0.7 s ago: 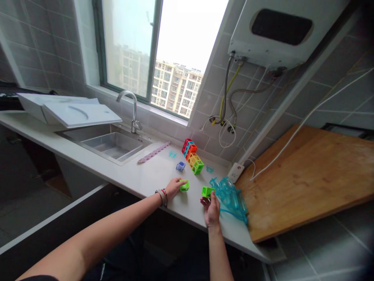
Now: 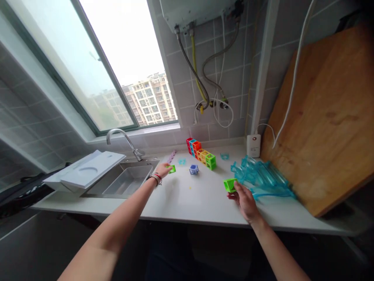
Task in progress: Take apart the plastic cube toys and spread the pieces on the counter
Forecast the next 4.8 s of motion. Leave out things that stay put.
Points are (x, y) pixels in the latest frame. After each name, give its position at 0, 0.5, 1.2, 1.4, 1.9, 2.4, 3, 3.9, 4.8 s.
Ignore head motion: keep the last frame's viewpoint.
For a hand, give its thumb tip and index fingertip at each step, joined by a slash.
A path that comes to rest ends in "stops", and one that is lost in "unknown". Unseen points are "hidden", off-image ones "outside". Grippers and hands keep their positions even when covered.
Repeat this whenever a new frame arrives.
green plastic cube: (230, 186) (230, 185) (228, 185) (229, 183) (221, 186) (218, 166) (234, 154) (236, 158) (236, 158)
left hand: (172, 168)/(171, 169) (176, 167)/(174, 168) (178, 167)/(176, 166) (183, 167)/(184, 160) (220, 188)/(222, 185) (217, 166)/(216, 165) (234, 154)/(232, 153) (206, 158)/(209, 155) (186, 170)/(193, 164)
right hand: (235, 183)/(230, 186) (234, 183)/(230, 186) (234, 183)/(229, 187) (233, 182)/(228, 187) (220, 193)/(219, 190) (224, 190)/(223, 192) (225, 190)/(224, 196) (231, 187)/(229, 203) (202, 163)/(202, 172)

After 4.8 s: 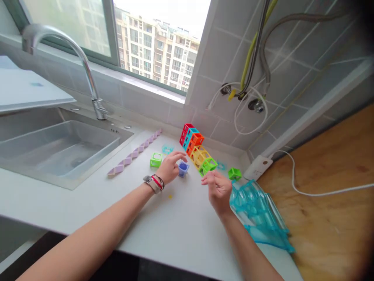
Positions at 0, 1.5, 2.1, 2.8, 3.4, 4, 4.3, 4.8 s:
green plastic cube: (209, 165) (209, 165) (209, 164) (211, 165) (210, 168) (213, 170) (210, 165) (203, 157)
left hand: (172, 168)/(186, 164) (193, 167)/(207, 157) (195, 166)/(207, 157) (196, 166)/(207, 157) (200, 162)/(206, 153) (216, 181)/(214, 159) (216, 174)/(209, 160) (201, 150)/(202, 159)
right hand: (209, 174)/(201, 187) (206, 174)/(207, 169) (216, 174)/(213, 169) (220, 176)/(217, 171) (222, 173)/(219, 171) (222, 173)/(220, 166) (216, 173)/(218, 165) (215, 176)/(214, 165)

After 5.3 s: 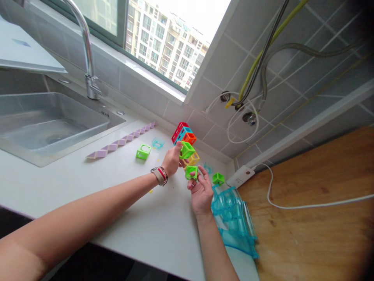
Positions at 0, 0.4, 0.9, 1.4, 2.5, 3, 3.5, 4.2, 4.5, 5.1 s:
green plastic cube: (186, 151) (183, 150) (182, 156) (124, 175) (126, 170) stops
green plastic cube: (191, 173) (194, 172) (194, 176) (193, 178) (198, 181) (192, 173) (193, 173) (193, 173) (192, 173) (185, 189)
left hand: (180, 142)/(188, 154) (178, 140)/(188, 152) (185, 152)/(182, 153) (131, 183)/(130, 170) (194, 182)/(192, 174) (188, 175)/(184, 173) (187, 175)/(185, 173) (188, 178)/(186, 177) (187, 175)/(187, 175) (187, 182)/(191, 183)
right hand: (200, 177)/(200, 168) (200, 177)/(196, 171) (196, 176)/(195, 170) (194, 176)/(192, 172) (211, 173)/(197, 168) (199, 175)/(197, 171) (195, 175)/(195, 173) (196, 174)/(193, 171) (197, 176)/(198, 170) (193, 190)/(192, 186)

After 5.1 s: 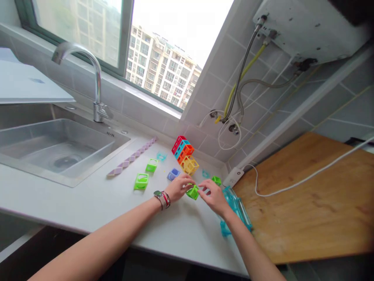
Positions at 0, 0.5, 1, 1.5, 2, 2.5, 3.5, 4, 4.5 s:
green plastic cube: (193, 191) (205, 182) (207, 182) (203, 184) stops
yellow plastic cube: (192, 165) (192, 165) (192, 165) (192, 165) (192, 165) (190, 167) (206, 203) (205, 203) (202, 208)
yellow plastic cube: (188, 161) (188, 161) (188, 161) (188, 161) (188, 161) (186, 164) (195, 197) (194, 198) (191, 201)
yellow plastic cube: (185, 166) (185, 166) (185, 166) (185, 166) (185, 166) (185, 171) (191, 209) (191, 210) (188, 216)
yellow plastic cube: (189, 170) (189, 170) (189, 170) (189, 170) (189, 170) (189, 174) (202, 214) (201, 214) (198, 221)
left hand: (193, 186)/(196, 186) (191, 187)/(191, 188) (192, 192)/(191, 194) (191, 192)/(191, 194) (191, 192)/(191, 195) (190, 193)/(191, 195) (191, 184)/(193, 188) (190, 201)/(187, 192) (193, 212)/(189, 203)
right hand: (199, 192)/(197, 189) (211, 181)/(210, 183) (209, 181)/(210, 182) (204, 184)/(205, 184) (190, 165)/(192, 157) (189, 167)/(187, 155) (208, 213)/(214, 206) (209, 212)/(209, 206) (209, 213)/(205, 208)

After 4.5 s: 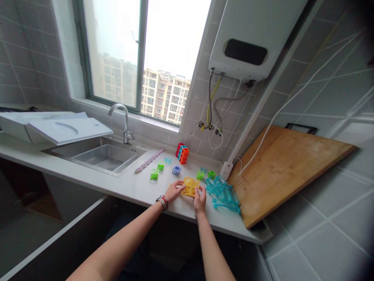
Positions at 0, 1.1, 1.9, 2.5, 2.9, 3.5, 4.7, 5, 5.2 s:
yellow plastic cube: (194, 185) (194, 188) (195, 189) (195, 189) (195, 189) (197, 191) (199, 190) (200, 188) (202, 186)
yellow plastic cube: (188, 183) (188, 183) (188, 185) (189, 183) (188, 183) (188, 184) (180, 180) (177, 178) (177, 177)
yellow plastic cube: (186, 191) (185, 192) (186, 192) (186, 191) (187, 192) (187, 194) (179, 187) (181, 185) (181, 183)
yellow plastic cube: (192, 193) (192, 196) (193, 195) (191, 196) (189, 196) (186, 200) (180, 194) (179, 192) (179, 189)
left hand: (186, 185)/(186, 184) (184, 185)/(187, 182) (191, 197)/(191, 184) (188, 194)/(187, 179) (186, 192)/(186, 179) (185, 190)/(184, 178) (178, 189)/(181, 181) (177, 188)/(178, 179) (177, 186)/(177, 177)

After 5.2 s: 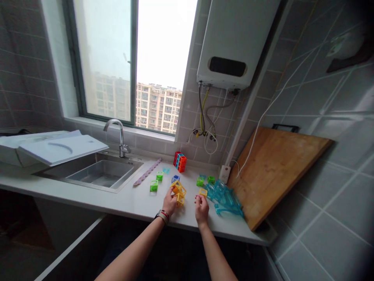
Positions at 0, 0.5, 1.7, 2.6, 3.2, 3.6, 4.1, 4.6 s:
yellow plastic cube: (177, 187) (177, 186) (177, 186) (176, 199) (164, 197) stops
yellow plastic cube: (181, 193) (181, 191) (181, 192) (192, 194) (193, 192) (192, 192) (187, 200) (179, 205)
yellow plastic cube: (181, 200) (179, 198) (176, 199) (195, 201) (197, 199) (196, 199) (193, 203) (196, 199)
left hand: (178, 197)/(177, 187) (178, 196)/(174, 184) (179, 195)/(176, 188) (180, 196)/(181, 194) (169, 194)/(169, 193) (167, 191)/(169, 188) (185, 206)/(193, 191) (183, 208)/(182, 200)
right hand: (199, 198)/(195, 197) (186, 201)/(185, 200) (183, 203)/(184, 202) (197, 205)/(196, 195) (199, 204)/(197, 195) (198, 202)/(196, 195) (197, 199)/(195, 198) (198, 199)/(197, 198)

